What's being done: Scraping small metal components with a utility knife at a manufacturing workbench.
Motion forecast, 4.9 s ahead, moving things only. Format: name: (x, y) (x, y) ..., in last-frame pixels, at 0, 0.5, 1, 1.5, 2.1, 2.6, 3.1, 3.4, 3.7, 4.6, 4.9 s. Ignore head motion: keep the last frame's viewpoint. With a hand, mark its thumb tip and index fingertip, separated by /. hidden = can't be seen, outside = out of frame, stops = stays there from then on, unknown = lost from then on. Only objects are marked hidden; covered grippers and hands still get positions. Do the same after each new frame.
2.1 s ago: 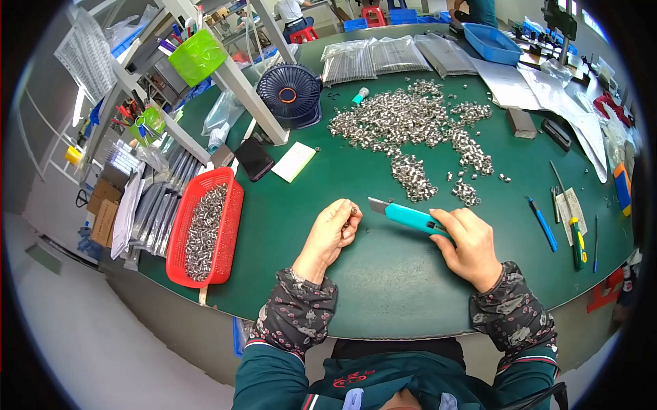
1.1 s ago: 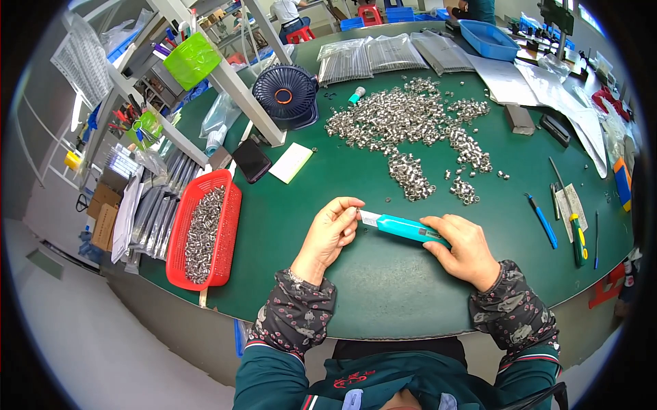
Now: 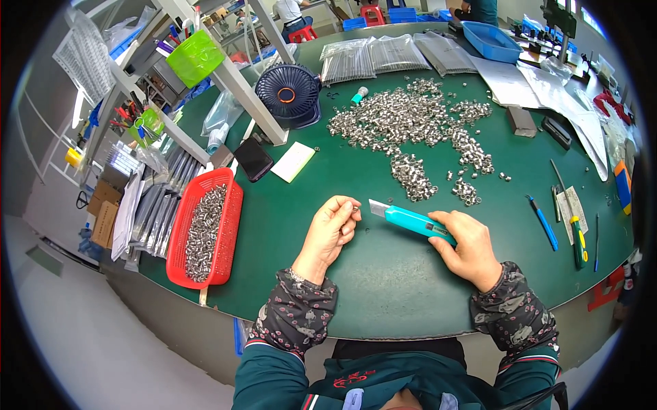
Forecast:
teal utility knife: (414, 221) (408, 231) (413, 217) (414, 218) (408, 229) stops
right hand: (436, 240)/(436, 218) (430, 247)/(429, 227) (437, 238)/(436, 215) (436, 238)/(435, 216) (430, 246)/(429, 224) (427, 247)/(424, 230) (427, 246)/(424, 229) (428, 246)/(424, 229) (429, 244)/(426, 224) stops

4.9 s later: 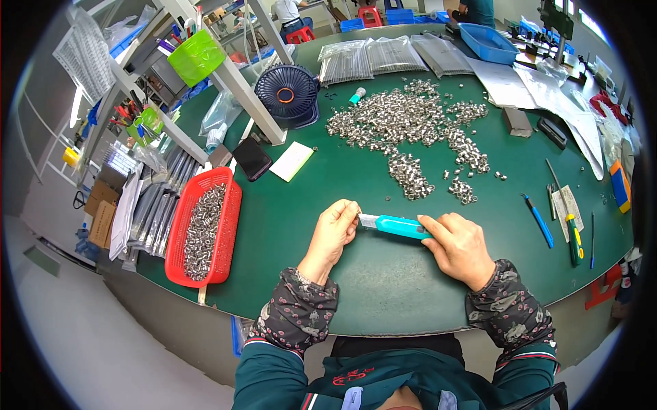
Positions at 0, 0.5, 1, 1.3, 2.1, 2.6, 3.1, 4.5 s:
teal utility knife: (406, 228) (404, 229) (401, 234) (405, 231) (405, 227) (409, 223) (440, 187) (454, 177)
handful of small metal components: (357, 215) (356, 218) (354, 229) (357, 233) (356, 209) (336, 210) hidden (348, 192)
left hand: (354, 203)/(359, 215) (352, 203)/(355, 219) (356, 217)/(349, 232) (361, 223)/(352, 235) (352, 209)/(355, 205) (333, 198)/(339, 201) (391, 205)/(388, 200) (344, 193)/(347, 191)
right hand: (429, 243)/(425, 219) (428, 244)/(424, 221) (430, 245)/(423, 223) (437, 235)/(425, 217) (426, 242)/(423, 224) (440, 233)/(437, 213) (455, 210)/(462, 191) (463, 201)/(467, 179)

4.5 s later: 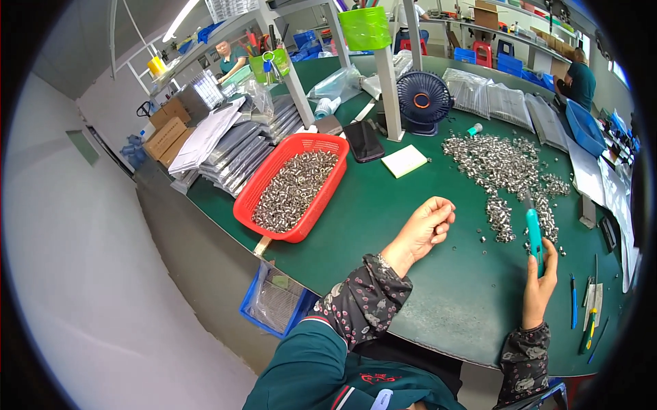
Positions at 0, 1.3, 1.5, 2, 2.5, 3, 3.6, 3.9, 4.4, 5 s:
teal utility knife: (534, 235) (477, 252) (477, 250) (478, 252) stops
handful of small metal components: (452, 210) (447, 218) (446, 218) (445, 215) (446, 220) (446, 220) (444, 218) (446, 224) stops
left hand: (449, 209)/(451, 208) (444, 211)/(446, 214) (443, 212)/(446, 215) (441, 212)/(442, 213) (445, 218)/(444, 217) stops
right hand: (532, 258)/(542, 241) (485, 273)/(488, 253) (487, 272)/(492, 249) (487, 273)/(491, 254) (488, 276)/(494, 254) (486, 277)/(491, 256) (489, 276)/(494, 254) stops

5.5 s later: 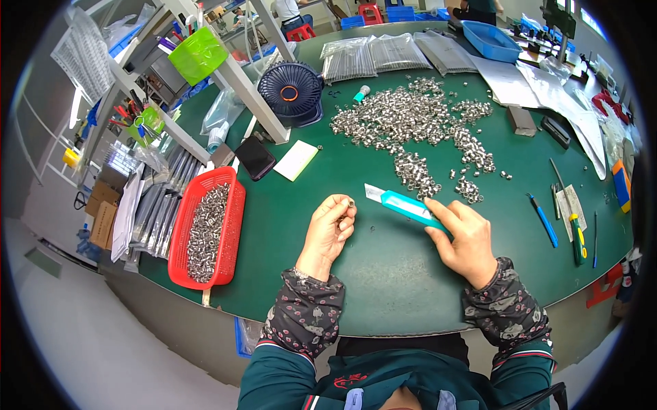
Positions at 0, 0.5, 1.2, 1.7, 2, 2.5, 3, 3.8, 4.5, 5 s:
teal utility knife: (409, 208) (405, 206) (404, 207) (401, 222) (401, 217) (406, 208) (403, 216) (401, 220) (399, 221) (405, 211)
right hand: (434, 230)/(432, 203) (429, 228)/(427, 202) (428, 228)/(426, 203) (424, 240)/(420, 214) (425, 236)/(422, 210) (430, 230)/(428, 204) (427, 235)/(424, 209) (424, 239)/(419, 214) (421, 242)/(418, 217) (427, 233)/(426, 207)

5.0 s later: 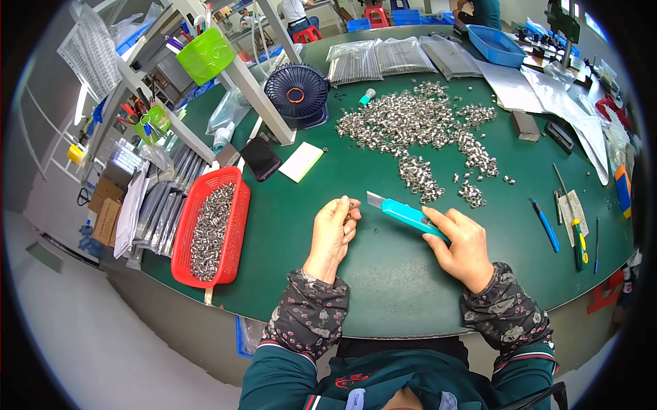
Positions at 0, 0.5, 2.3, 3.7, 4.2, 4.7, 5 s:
teal utility knife: (409, 215) (405, 223) (403, 225) (421, 200) (407, 221) stops
left hand: (344, 197)/(355, 205) (345, 197)/(355, 201) (344, 200)/(354, 204) (360, 205)/(360, 202) (351, 199)/(358, 196) stops
right hand: (431, 237)/(429, 211) (428, 244)/(424, 217) (427, 245)/(423, 217) (437, 222)/(437, 197) (427, 241)/(424, 216) (428, 242)/(423, 218) (431, 240)/(425, 212)

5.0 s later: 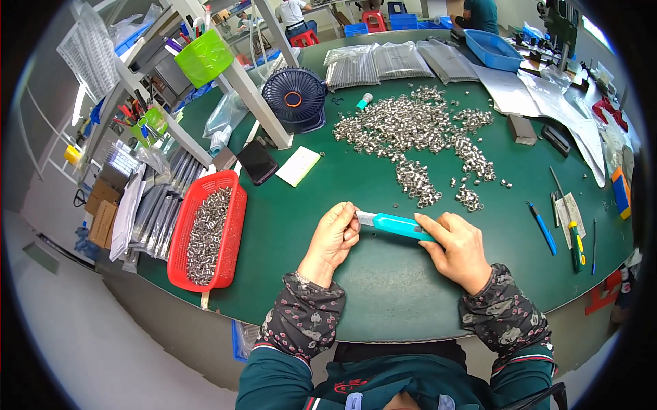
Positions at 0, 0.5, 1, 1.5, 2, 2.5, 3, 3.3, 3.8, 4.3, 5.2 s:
teal utility knife: (401, 227) (414, 211) (405, 223) (403, 228) (409, 214) (406, 221) (402, 229) (408, 211) (442, 179) (427, 192) (404, 226)
handful of small metal components: (354, 211) (351, 212) (351, 209) (355, 209) (344, 218) (352, 207) (358, 212) (345, 221) (353, 218) (363, 215) (357, 206)
left hand: (348, 203)/(356, 215) (345, 202)/(357, 205) (344, 203)/(354, 203) (347, 205)/(354, 206) (339, 201)/(351, 209) (345, 203)/(356, 201) (354, 208)/(361, 206) (338, 200)/(349, 210) (415, 210)/(406, 203) (372, 202)/(371, 202) (349, 202)/(356, 202)
right hand: (428, 244)/(422, 217) (435, 233)/(434, 206) (428, 242)/(425, 218) (425, 247)/(422, 222) (432, 237)/(431, 210) (429, 241)/(426, 215) (426, 247)/(422, 222) (433, 236)/(432, 207) (451, 208)/(460, 181) (441, 219)/(447, 191) (426, 245)/(423, 220)

